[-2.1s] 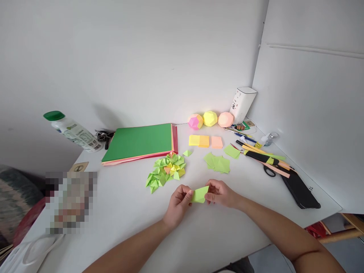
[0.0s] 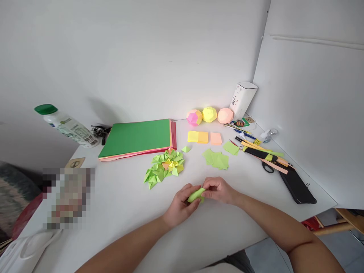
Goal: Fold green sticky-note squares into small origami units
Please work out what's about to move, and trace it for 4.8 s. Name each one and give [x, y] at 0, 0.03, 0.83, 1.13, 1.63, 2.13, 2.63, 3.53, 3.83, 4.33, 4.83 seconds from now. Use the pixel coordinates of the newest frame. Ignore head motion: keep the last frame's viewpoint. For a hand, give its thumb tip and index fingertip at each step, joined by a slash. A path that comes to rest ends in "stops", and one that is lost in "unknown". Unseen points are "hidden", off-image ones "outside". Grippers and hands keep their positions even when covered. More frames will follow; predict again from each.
green sticky-note origami piece: [197, 195] [197, 195] [197, 197] [197, 197] [198, 198] [196, 199] [199, 196] [202, 201] stops
left hand: [199, 199]/[204, 188] [199, 199]/[204, 189] [200, 199]/[205, 197] [200, 200]/[205, 201] [201, 200]/[201, 206] [201, 200]/[202, 206] [201, 196]/[203, 192] [198, 193]/[194, 195] [198, 193]/[194, 195] [197, 192]/[193, 196] [190, 185]/[190, 191]
right hand: [203, 195]/[203, 195] [203, 195]/[204, 194] [202, 194]/[204, 192] [202, 195]/[204, 192] [203, 192]/[205, 194] [201, 198]/[200, 197] [202, 192]/[198, 189] [202, 194]/[198, 195] [203, 195]/[199, 198] [203, 195]/[200, 199] [203, 192]/[201, 195]

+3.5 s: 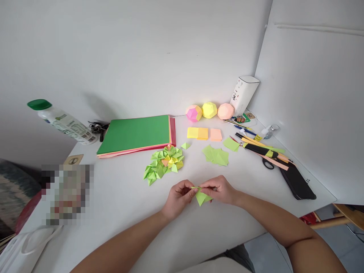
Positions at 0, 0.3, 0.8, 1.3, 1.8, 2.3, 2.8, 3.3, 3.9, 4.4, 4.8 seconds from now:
left hand: [197, 189]/[194, 192] [197, 189]/[194, 191] [197, 188]/[192, 193] [190, 182]/[189, 187] [199, 191]/[196, 195] [196, 189]/[192, 193] [196, 187]/[193, 191] [196, 188]/[195, 191] [196, 187]/[193, 190] [199, 192]/[197, 195] [194, 188]/[192, 191]
right hand: [202, 190]/[198, 192] [203, 191]/[199, 194] [203, 192]/[200, 195] [203, 188]/[200, 192] [202, 192]/[200, 196] [203, 192]/[202, 196] [203, 190]/[200, 191] [203, 188]/[203, 192] [203, 188]/[205, 191] [202, 194]/[204, 195] [208, 188]/[210, 190]

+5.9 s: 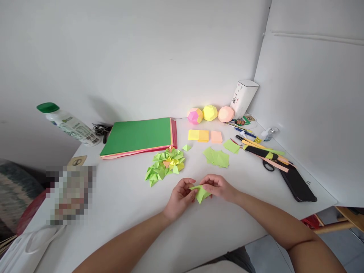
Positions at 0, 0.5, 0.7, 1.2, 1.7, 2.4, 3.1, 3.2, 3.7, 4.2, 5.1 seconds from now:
left hand: [198, 189]/[194, 183] [196, 188]/[195, 183] [198, 190]/[198, 187] [199, 191]/[199, 186] [199, 192]/[199, 186] [198, 190]/[198, 183] [200, 190]/[203, 191] [200, 189]/[203, 190] [199, 189]/[202, 189] [199, 189]/[202, 189] [197, 188]/[191, 201]
right hand: [203, 185]/[202, 187] [203, 191]/[200, 188] [203, 190]/[200, 188] [203, 189]/[200, 187] [203, 189]/[200, 188] [202, 194]/[199, 190] [203, 189]/[200, 188] [203, 189]/[200, 189] [202, 189]/[200, 190] [202, 189]/[201, 191] [205, 191]/[208, 193]

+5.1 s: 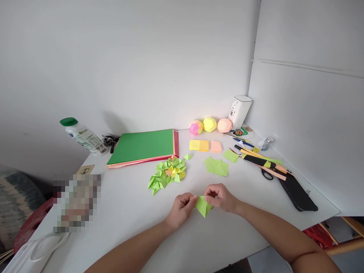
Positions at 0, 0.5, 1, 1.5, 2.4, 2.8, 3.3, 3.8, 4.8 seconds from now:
green sticky-note origami piece: [203, 206] [202, 211] [203, 209] [197, 200] [200, 200] stops
left hand: [198, 195]/[192, 209] [202, 200]/[197, 206] [200, 199]/[192, 214] [195, 193]/[194, 191] [198, 198]/[199, 192] [199, 199]/[200, 193] [200, 200]/[200, 193] [200, 198]/[198, 193] [199, 196]/[201, 201]
right hand: [205, 198]/[208, 201] [204, 204]/[206, 205] [205, 202]/[208, 204] [202, 202]/[199, 195] [204, 195]/[202, 195] [204, 196]/[201, 196] [204, 197]/[201, 197] [202, 204]/[198, 196] [202, 197]/[202, 200]

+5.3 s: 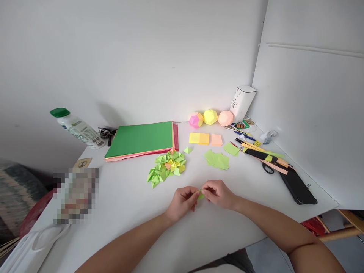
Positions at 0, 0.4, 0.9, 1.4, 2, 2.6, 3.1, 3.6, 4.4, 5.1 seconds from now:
green sticky-note origami piece: [200, 196] [202, 196] [200, 184] [196, 188] [196, 187] [195, 190] [195, 189] [198, 191] [201, 194] [201, 191]
left hand: [200, 191]/[200, 199] [200, 193]/[197, 203] [195, 188]/[201, 201] [194, 185]/[198, 195] [196, 186]/[199, 198] [197, 186]/[196, 196] [199, 188]/[197, 198] [199, 187]/[204, 196] [200, 190]/[205, 200] [203, 194]/[201, 200]
right hand: [203, 192]/[206, 196] [204, 192]/[209, 198] [209, 186]/[207, 189] [203, 196]/[200, 189] [203, 196]/[201, 191] [202, 198]/[198, 197] [202, 195]/[201, 199] [203, 193]/[201, 200] [201, 193]/[201, 193] [202, 189]/[205, 193]

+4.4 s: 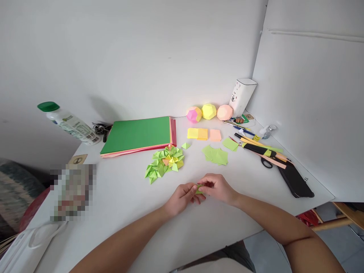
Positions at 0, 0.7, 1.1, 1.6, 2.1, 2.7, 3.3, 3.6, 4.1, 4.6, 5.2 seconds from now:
left hand: [198, 185]/[203, 195] [201, 190]/[200, 195] [196, 187]/[201, 196] [197, 186]/[195, 193] [197, 185]/[195, 192] [196, 182]/[192, 190] [195, 180]/[199, 188] [197, 185]/[203, 180] stops
right hand: [200, 188]/[200, 188] [200, 185]/[203, 188] [200, 185]/[203, 188] [199, 189]/[199, 189] [202, 189]/[204, 191] [203, 188]/[205, 188] [202, 187]/[199, 189] [202, 189]/[199, 189] [201, 188]/[200, 189] [202, 183]/[202, 178] [202, 186]/[204, 188]

